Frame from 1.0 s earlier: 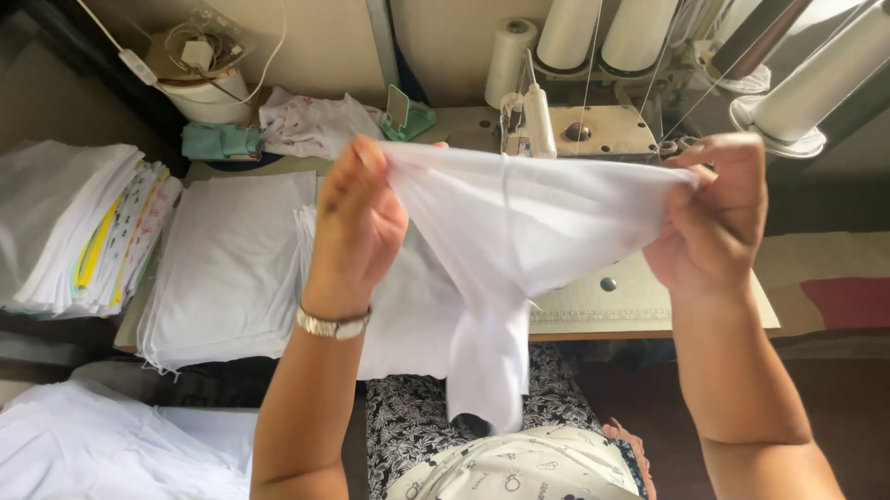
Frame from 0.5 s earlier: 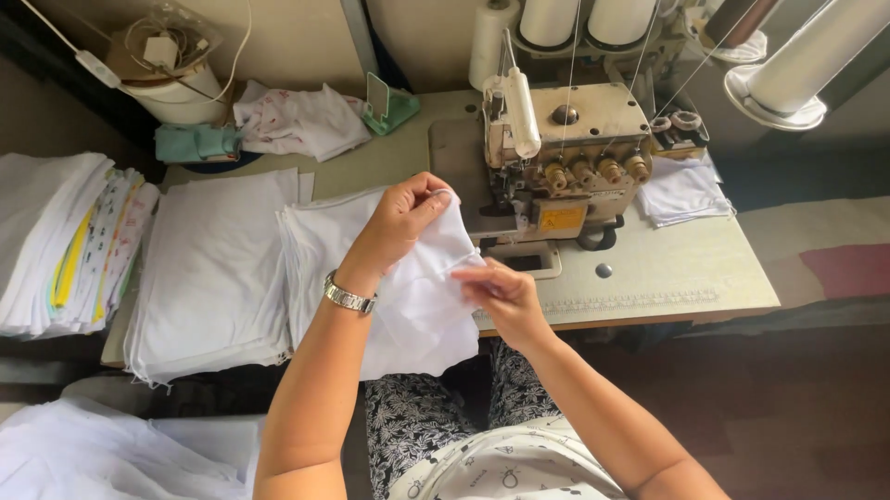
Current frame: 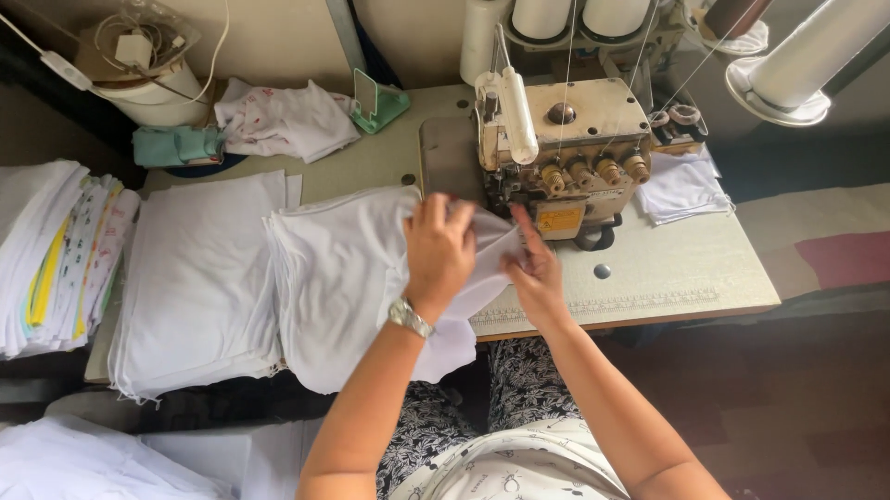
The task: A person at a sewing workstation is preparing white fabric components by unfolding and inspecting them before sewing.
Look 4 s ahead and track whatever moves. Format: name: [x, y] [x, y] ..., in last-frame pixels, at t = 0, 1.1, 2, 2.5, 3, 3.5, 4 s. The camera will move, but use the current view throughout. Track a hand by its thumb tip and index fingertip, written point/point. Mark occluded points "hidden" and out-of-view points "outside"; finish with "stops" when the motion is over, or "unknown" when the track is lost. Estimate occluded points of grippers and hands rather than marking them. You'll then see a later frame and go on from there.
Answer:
white fabric garment piece: [470, 264] [466, 250] [446, 238] [447, 234] [436, 247] [412, 245] [380, 260]
left hand: [469, 228]/[469, 212] [496, 230]/[477, 178] unknown
right hand: [502, 263]/[509, 213] [515, 247]/[534, 202] [499, 258]/[518, 219] [503, 261]/[521, 227] [505, 260]/[519, 242] [502, 253]/[499, 254] [493, 274]/[494, 278]

